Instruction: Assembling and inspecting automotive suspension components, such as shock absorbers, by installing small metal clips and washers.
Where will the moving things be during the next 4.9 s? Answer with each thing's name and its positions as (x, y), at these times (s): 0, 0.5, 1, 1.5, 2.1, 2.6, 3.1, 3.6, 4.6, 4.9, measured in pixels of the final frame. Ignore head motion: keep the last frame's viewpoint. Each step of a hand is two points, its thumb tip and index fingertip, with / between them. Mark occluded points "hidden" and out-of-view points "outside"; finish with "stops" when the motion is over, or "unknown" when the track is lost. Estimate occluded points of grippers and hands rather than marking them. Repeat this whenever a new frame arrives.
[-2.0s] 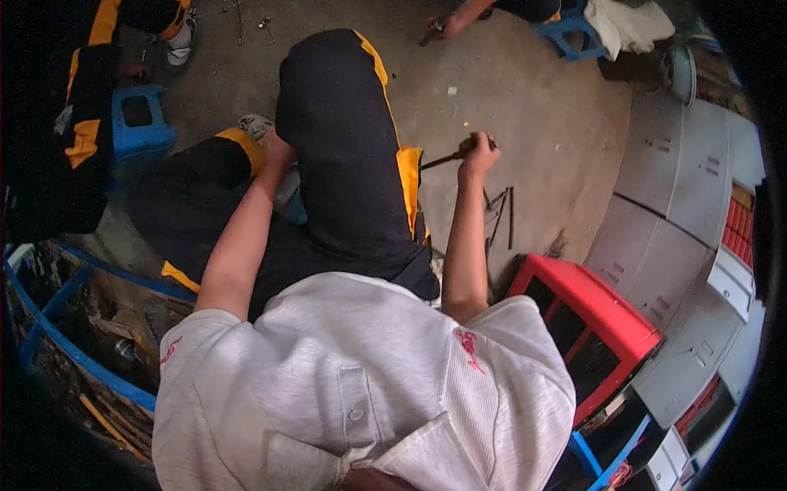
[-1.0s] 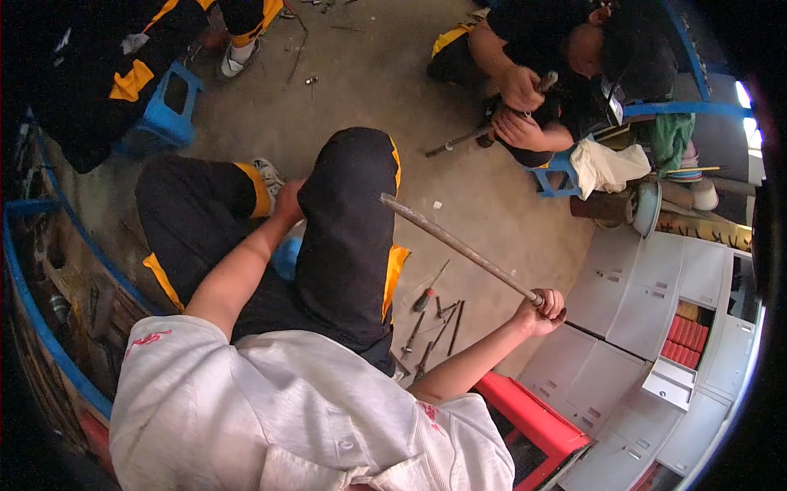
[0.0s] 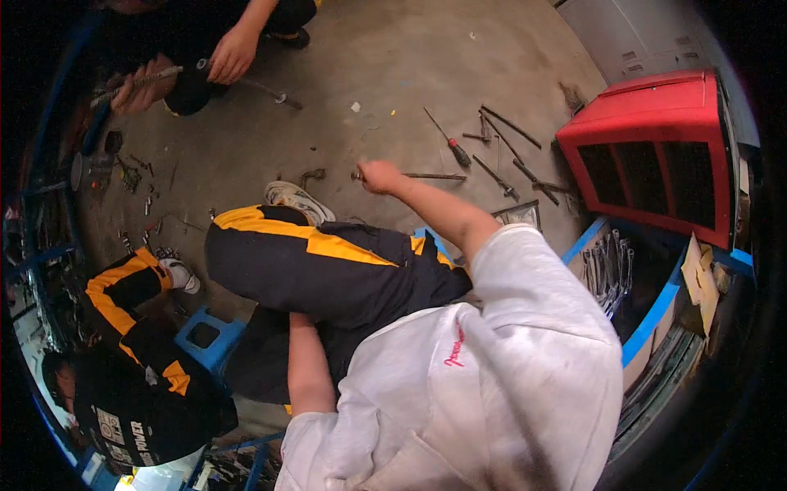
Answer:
long metal bar with red handle: (412, 176) (442, 210) (442, 210) (442, 210) hidden hidden hidden hidden hidden hidden
right hand: (364, 178)/(366, 172) (420, 168)/(427, 162) (440, 169)/(451, 162) (410, 192)/(411, 195) (335, 121)/(332, 120) (237, 266)/(232, 254) (217, 349)/(205, 339) (169, 271)/(162, 264) (177, 266)/(176, 255) (190, 260)/(189, 251)

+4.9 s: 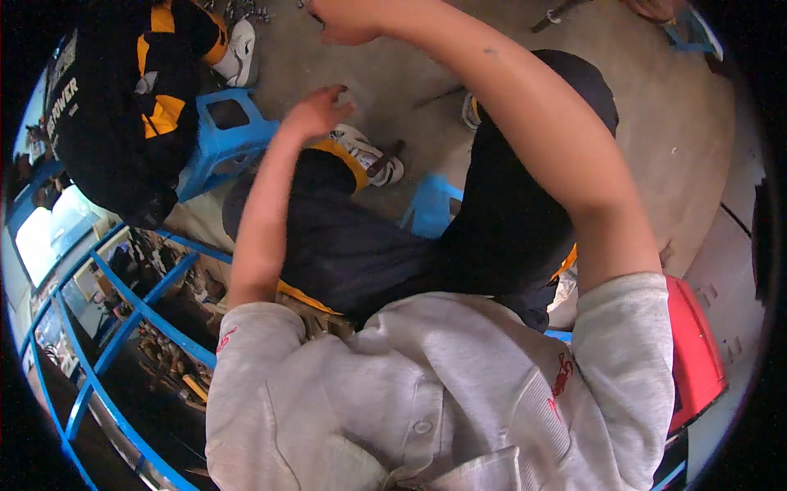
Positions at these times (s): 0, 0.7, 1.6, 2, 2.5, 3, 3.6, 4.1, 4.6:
dark L-shaped metal wrench: (385, 158) (385, 158) (385, 158) (385, 158) (385, 158) (385, 158) (408, 151) (427, 144) (431, 144)
left hand: (351, 107)/(343, 88) (563, 408)/(564, 425) (394, 147)/(379, 135) (397, 136)/(376, 129) (367, 124)/(357, 126) (404, 133)/(387, 130) (428, 140)/(418, 139) (473, 158)/(467, 147) (476, 157)/(476, 147)
right hand: (335, 33)/(341, 22) (362, 41)/(364, 17) (377, 30)/(374, 3) (387, 35)/(379, 11) (391, 45)/(380, 19) (397, 30)/(393, 5) (407, 21)/outside (406, 21)/outside unknown

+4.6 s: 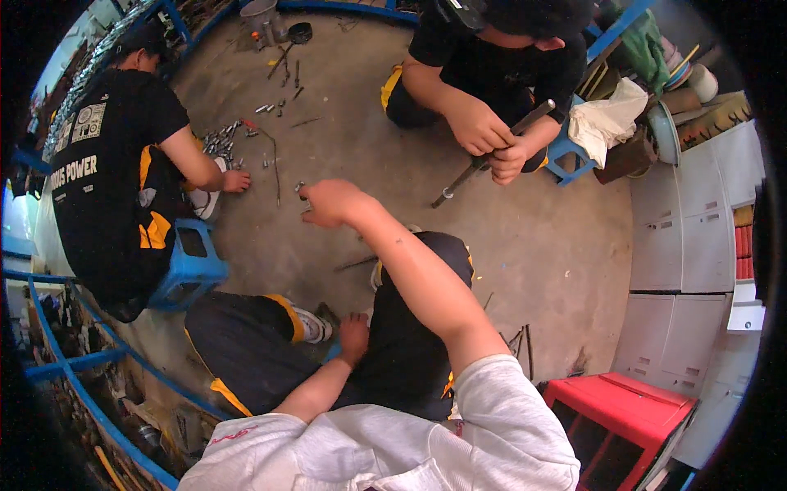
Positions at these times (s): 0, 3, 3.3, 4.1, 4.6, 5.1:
dark L-shaped metal wrench: (328, 314) hidden hidden hidden hidden (310, 320)
left hand: (364, 325)/(364, 318) (318, 305)/(305, 307) (320, 307)/(306, 311) (314, 307)/(308, 309) (318, 296)/(297, 290) (297, 293)/(293, 298)

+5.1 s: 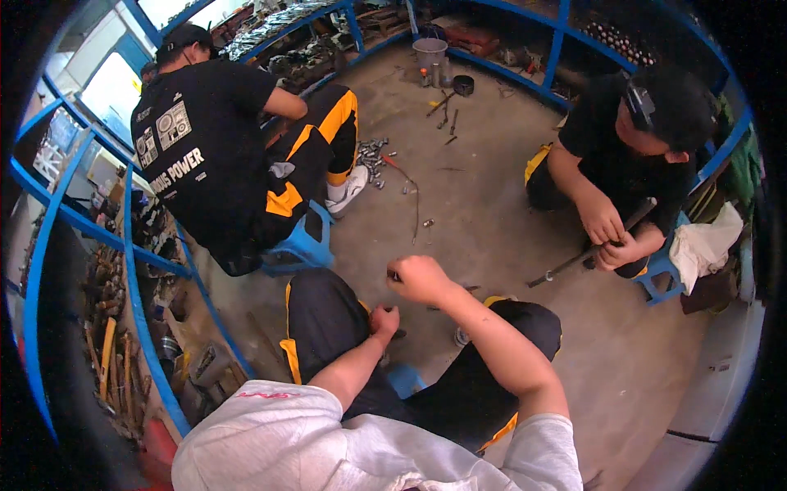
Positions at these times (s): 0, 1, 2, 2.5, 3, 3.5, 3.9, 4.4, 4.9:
dark L-shaped metal wrench: (396, 335) hidden (383, 307) (393, 320) (391, 336) (408, 313) (413, 329) hidden hidden
left hand: (399, 307)/(391, 310) (405, 317)/(399, 316) (387, 277)/(380, 280) (390, 290)/(382, 291) (387, 311)/(380, 308) (413, 315)/(407, 318) (415, 329)/(409, 333) (412, 323)/(407, 323) (411, 337)/(402, 333)
right hand: (392, 276)/(399, 271) (396, 314)/(402, 310) (401, 308)/(409, 302) (398, 320)/(403, 312) (400, 320)/(398, 314) (415, 309)/(415, 297) (421, 316)/(421, 303) (415, 321)/(417, 312) (403, 332)/(406, 323)

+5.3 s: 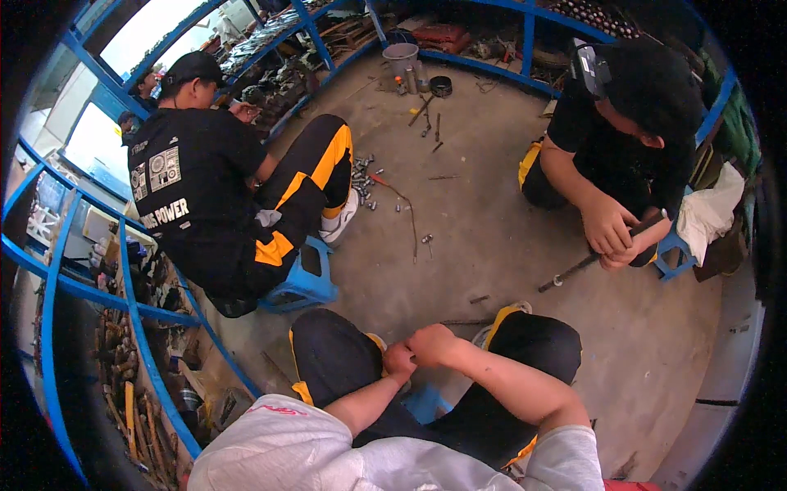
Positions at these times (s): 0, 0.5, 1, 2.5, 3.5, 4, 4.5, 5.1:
left hand: (421, 351)/(415, 346) (429, 341)/(424, 337) (429, 348)/(423, 341) (432, 341)/(423, 335) (439, 338)/(429, 332) (422, 331)/(415, 327) stops
right hand: (415, 360)/(418, 351) (426, 344)/(426, 334) unknown

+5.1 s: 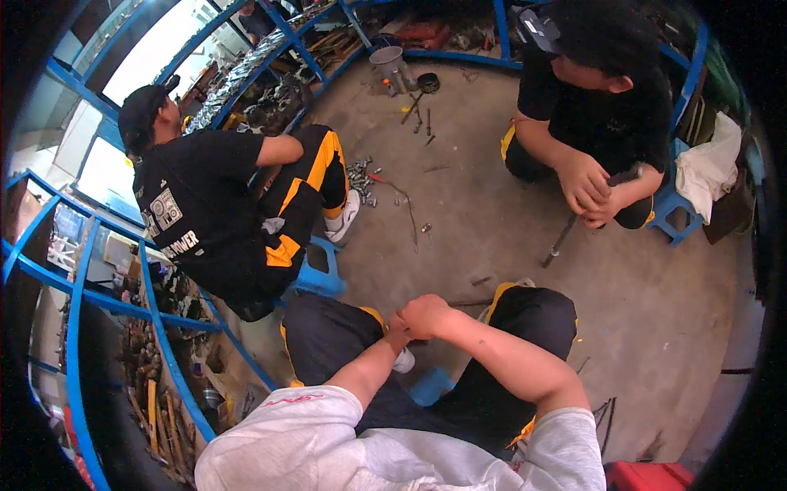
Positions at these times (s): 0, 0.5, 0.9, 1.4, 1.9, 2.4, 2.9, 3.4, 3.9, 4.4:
dark L-shaped metal wrench: hidden hidden hidden hidden (414, 305) (416, 296) (416, 302) (415, 310) (417, 348) (414, 347)
left hand: (423, 324)/(418, 322) (425, 322)/(422, 319) (427, 328)/(424, 322) (419, 330)/(415, 324) (419, 303)/(415, 307) (422, 288)/(416, 293) (427, 274)/(421, 278) (433, 267)/(429, 269) (420, 331)/(414, 329) (402, 361)/(399, 357)
right hand: (415, 329)/(410, 322) (414, 326)/(407, 323) (414, 330)/(414, 318) (412, 332)/(411, 320) (410, 333)/(411, 318) (410, 336)/(415, 323) (413, 330)/(411, 313) (426, 263)/(429, 256) (430, 287)/(433, 277) (437, 281)/(442, 265)

